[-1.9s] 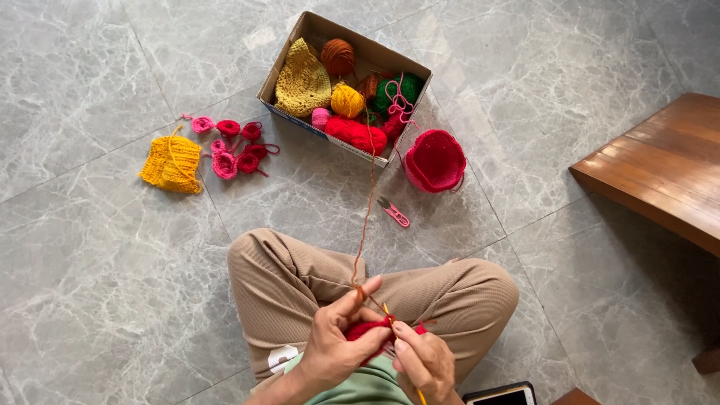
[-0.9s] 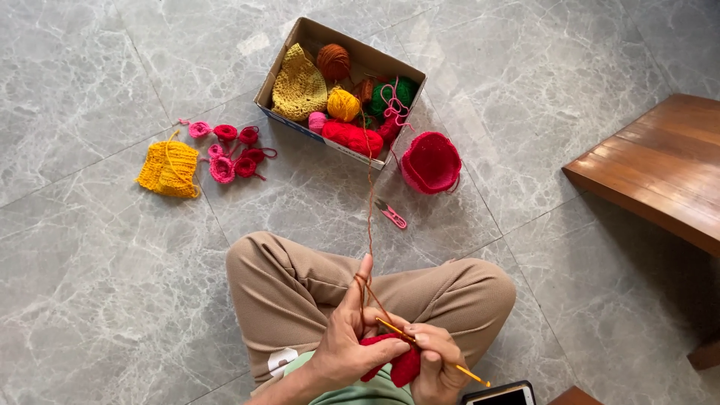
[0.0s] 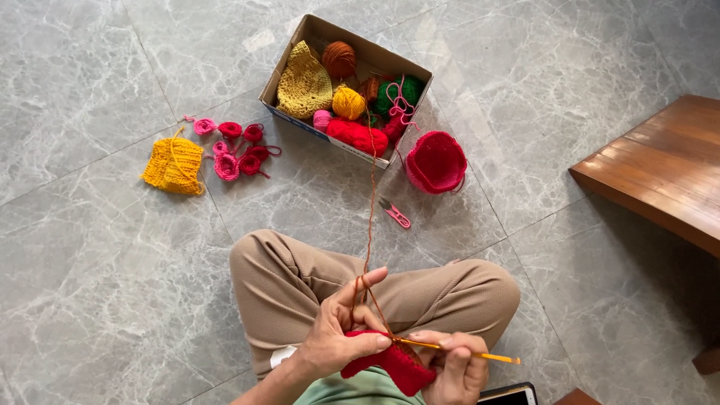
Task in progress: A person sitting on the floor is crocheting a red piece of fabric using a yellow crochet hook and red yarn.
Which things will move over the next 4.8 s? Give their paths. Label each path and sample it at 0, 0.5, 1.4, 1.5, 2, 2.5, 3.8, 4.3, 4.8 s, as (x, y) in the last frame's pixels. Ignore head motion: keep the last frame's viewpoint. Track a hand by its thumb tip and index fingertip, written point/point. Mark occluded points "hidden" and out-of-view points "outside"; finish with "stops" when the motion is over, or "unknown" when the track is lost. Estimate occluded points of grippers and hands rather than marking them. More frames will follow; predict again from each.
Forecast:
yellow crochet hook: (456, 350) (415, 350) (461, 369) (460, 369) (445, 345) (428, 336) (449, 326) (446, 324) (442, 362)
red crocheted fabric piece: (390, 359) (380, 353) (383, 373) (380, 372) (396, 369) (390, 344) (391, 363) (391, 363) (392, 349)
left hand: (384, 345)/(384, 272) (396, 351)/(386, 276) (383, 370)/(399, 293) (381, 365)/(400, 293) (395, 351)/(392, 284) (406, 344)/(396, 284) (384, 347)/(392, 300) (381, 347)/(392, 306) (384, 339)/(392, 308)
right hand: (467, 356)/(449, 346) (406, 356)/(410, 347) (468, 380)/(452, 365) (467, 380)/(450, 364) (457, 354)/(438, 341) (417, 336)/(410, 324) (459, 329)/(440, 325) (460, 322)/(441, 323) (427, 360)/(427, 347)

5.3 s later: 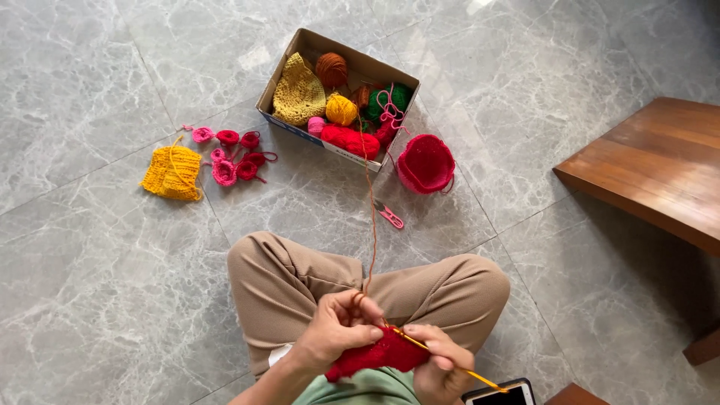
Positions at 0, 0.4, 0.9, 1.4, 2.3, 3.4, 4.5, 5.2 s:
yellow crochet hook: (444, 358) (419, 338) (405, 351) (443, 337) (440, 345) (446, 368) (429, 329) (442, 323)
red crocheted fabric piece: (380, 353) (383, 357) (375, 347) (386, 352) (368, 359) (379, 370) (396, 346) (406, 355)
left hand: (378, 336)/(378, 316) (382, 339)/(381, 280) (388, 345)/(377, 270) (376, 335)/(378, 281) (362, 351)/(386, 303) (367, 349)/(384, 301) (395, 331)/(393, 283) (392, 354)/(391, 288)
right hand: (446, 367)/(435, 347) (416, 344)/(408, 332) (392, 346)/(396, 342) (450, 340)/(436, 335) (448, 350)/(433, 340) (450, 377)/(433, 360) (419, 329)/(409, 324) (447, 322)/(435, 322)

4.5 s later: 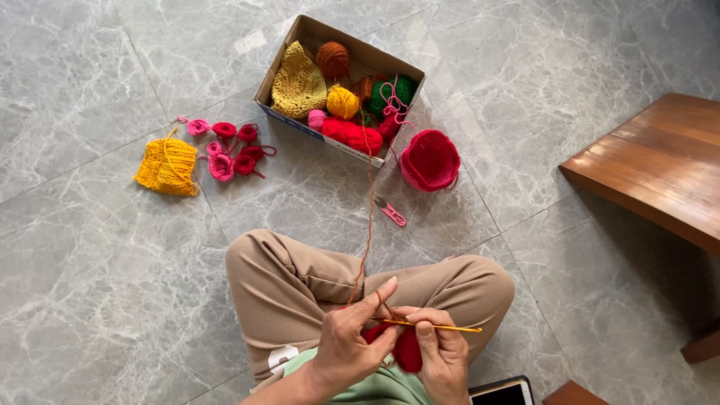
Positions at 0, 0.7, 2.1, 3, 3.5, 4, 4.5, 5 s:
yellow crochet hook: (430, 325) (443, 319) (444, 353) (436, 337) (433, 352) (447, 351) (420, 344) (448, 346)
red crocheted fabric piece: (396, 343) (406, 352) (387, 345) (389, 354) (391, 349) (381, 352) (385, 348) (375, 360)
left hand: (396, 328)/(394, 280) (393, 351)/(392, 285) (377, 339)/(384, 301) (388, 343)/(393, 306) (393, 335)/(373, 270) (378, 340)/(381, 278) (396, 343)/(385, 284) (370, 347)/(389, 302)
right hand: (420, 326)/(409, 320) (448, 319)/(436, 318) (427, 351)/(424, 339) (435, 340)/(425, 331) (426, 352)/(421, 339) (449, 356)/(437, 342) (406, 337)/(408, 328) (451, 350)/(439, 338)

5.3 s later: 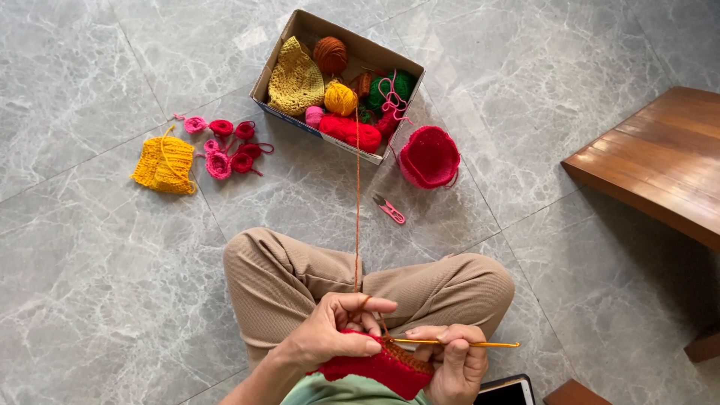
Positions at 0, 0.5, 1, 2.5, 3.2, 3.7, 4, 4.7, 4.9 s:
yellow crochet hook: (453, 343) (447, 348) (422, 323) (457, 274) (438, 303) (397, 303) (391, 337) (406, 316) (417, 335)
red crocheted fabric piece: (378, 364) (376, 371) (372, 331) (446, 303) (407, 323) (368, 340) (360, 321) (355, 363) (353, 358)
left hand: (374, 349)/(393, 310) (373, 361)/(397, 314) (398, 334)/(395, 284) (432, 281)/(432, 281) (405, 303)/(405, 301) (356, 339)/(334, 252) (350, 325)/(351, 272) (345, 348)/(358, 288) (345, 339)/(354, 287)
right hand: (462, 345)/(448, 338) (458, 357)/(440, 344) (412, 323)/(403, 313) (493, 319)/(474, 307) (412, 305)/(408, 291) (388, 305)/(383, 297) (377, 323)/(376, 318) (411, 316)/(400, 316) (400, 336)/(395, 330)

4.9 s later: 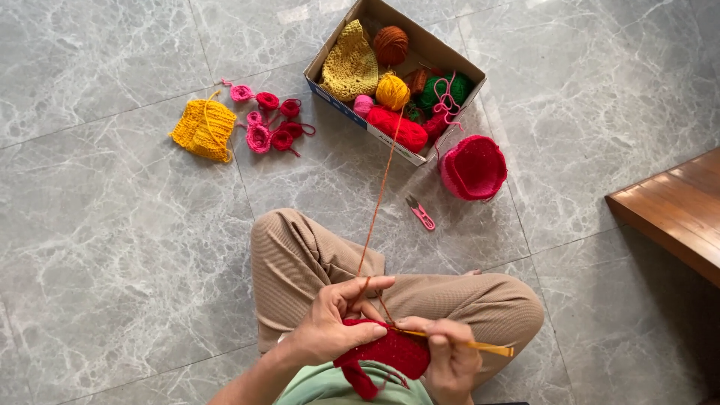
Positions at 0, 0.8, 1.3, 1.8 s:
yellow crochet hook: (453, 341) (449, 358) (433, 350) (471, 347)
red crocheted fabric piece: (385, 352) (397, 345) (401, 339) (399, 355)
left hand: (379, 333)/(392, 282) (416, 349)/(428, 310) (416, 339)/(402, 260) (397, 336)/(406, 277)
right hand: (436, 339)/(431, 332) (428, 340)/(432, 335) (426, 338)/(428, 340) (474, 352)/(461, 341)

